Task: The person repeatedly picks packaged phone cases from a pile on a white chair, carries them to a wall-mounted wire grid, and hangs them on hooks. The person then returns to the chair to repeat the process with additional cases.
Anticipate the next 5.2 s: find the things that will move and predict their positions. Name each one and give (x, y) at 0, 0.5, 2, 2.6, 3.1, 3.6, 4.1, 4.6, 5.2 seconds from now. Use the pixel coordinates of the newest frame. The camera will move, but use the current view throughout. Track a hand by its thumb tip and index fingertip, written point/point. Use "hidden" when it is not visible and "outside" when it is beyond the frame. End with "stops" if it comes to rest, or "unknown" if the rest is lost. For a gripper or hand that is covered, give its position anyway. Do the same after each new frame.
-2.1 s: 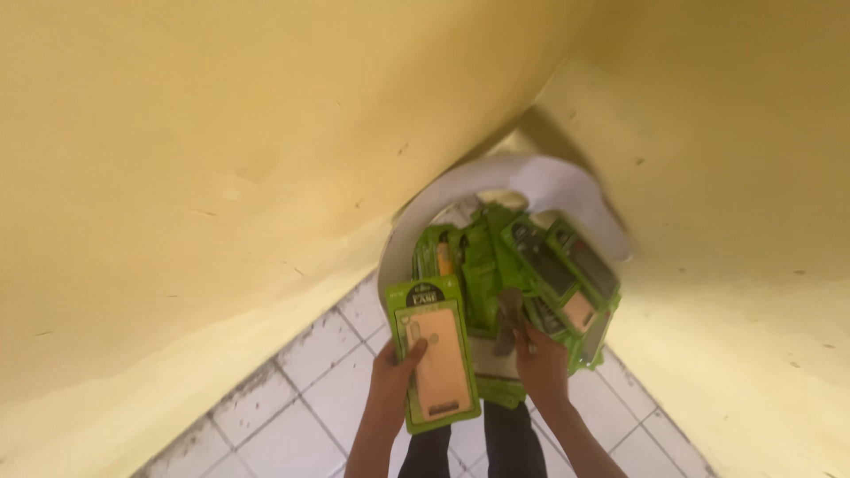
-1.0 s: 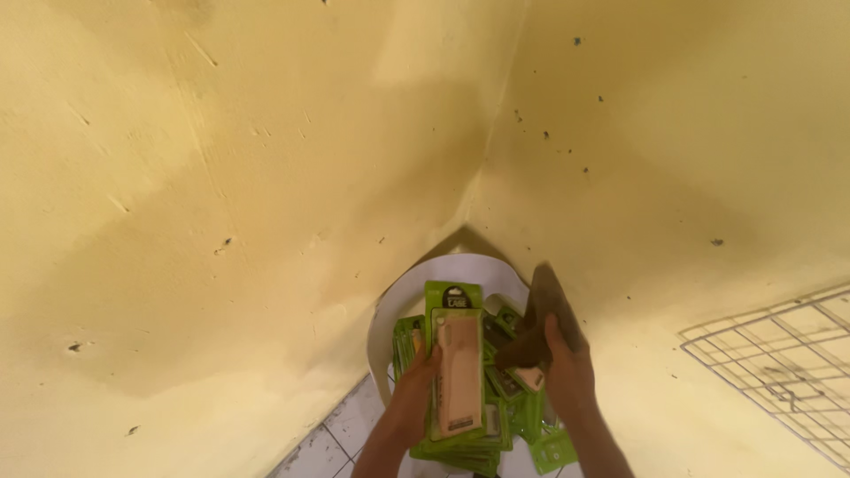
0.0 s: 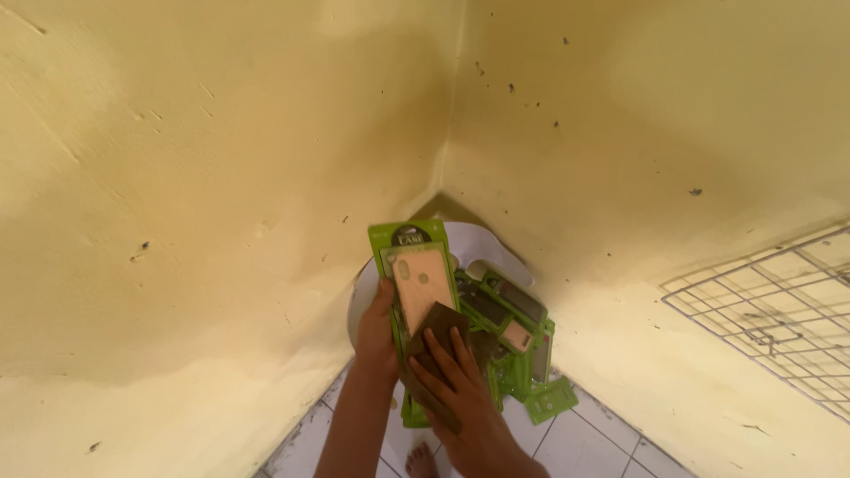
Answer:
pink phone case in green package: (422, 305) (469, 320) (409, 317) (396, 402) (423, 404) (549, 433) outside outside hidden
dark brown wiping cloth: (440, 358) (506, 344) (421, 383) (473, 347) (454, 360) (443, 346) stops
left hand: (384, 280)/(414, 265) (455, 314)/(423, 271) (378, 298)/(406, 293) (370, 386)/(391, 381) (405, 386)/(404, 380) (550, 467)/(536, 388) outside outside unknown
right hand: (432, 412)/(413, 361) (509, 334)/(493, 320) (427, 432)/(405, 386) (456, 349)/(459, 326) (458, 366)/(457, 354) (572, 421)/(550, 415) outside outside unknown

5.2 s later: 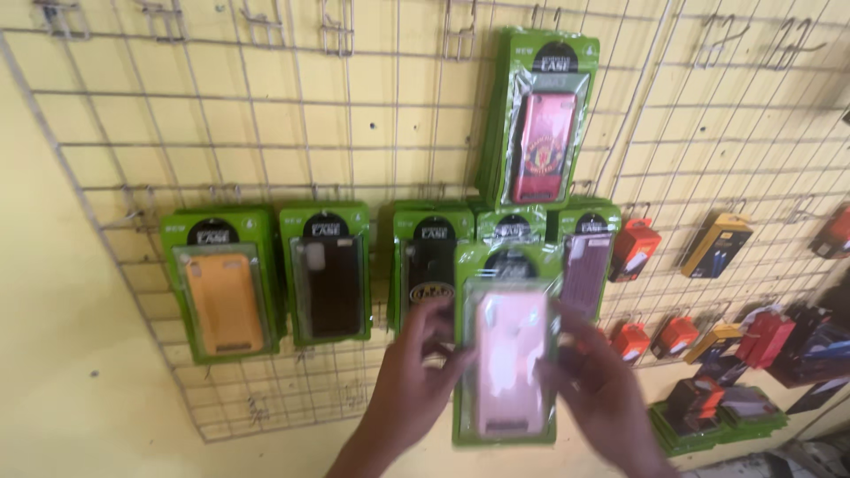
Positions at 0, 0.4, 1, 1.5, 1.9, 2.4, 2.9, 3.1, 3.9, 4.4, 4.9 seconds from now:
pink phone case in green package: (506, 345) (567, 165) (580, 133) (582, 147) (582, 147) hidden hidden hidden hidden hidden hidden
left hand: (474, 355)/(453, 307) (537, 181)/(517, 129) (538, 159)/(519, 118) (516, 191)/(495, 158) (399, 341)/(381, 320) outside outside outside outside outside outside
right hand: (544, 372)/(558, 308) (591, 197)/(608, 139) (588, 163)/(601, 103) (599, 206)/(616, 146) (485, 352)/(475, 321) outside outside outside outside outside outside

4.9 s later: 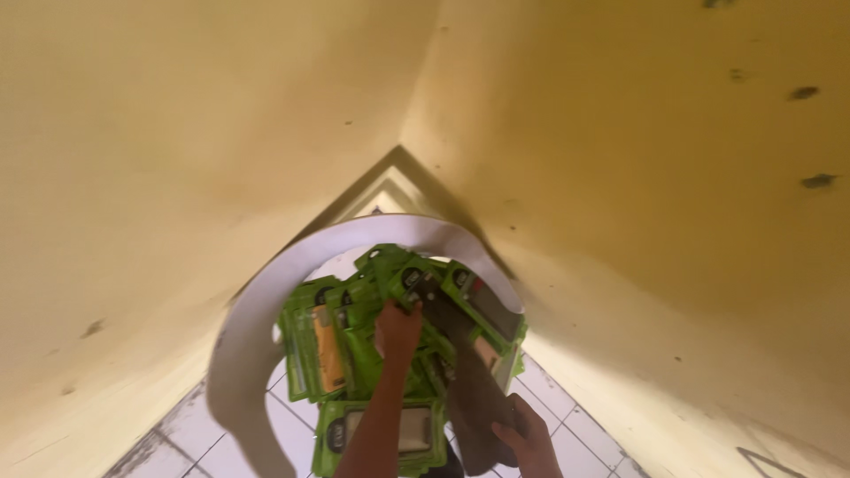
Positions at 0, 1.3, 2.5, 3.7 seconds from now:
dark brown wiping cloth: (475, 398) (483, 378) (435, 377) (508, 416)
black phone case in green package: (437, 308) (450, 387) (447, 362) (467, 421)
left hand: (418, 305)/(404, 316) (436, 417)/(456, 397) (425, 348)/(477, 348) (503, 442)/(508, 402)
right hand: (495, 424)/(500, 401) (462, 445)/(508, 402) outside/(452, 413) (522, 475)/(498, 444)

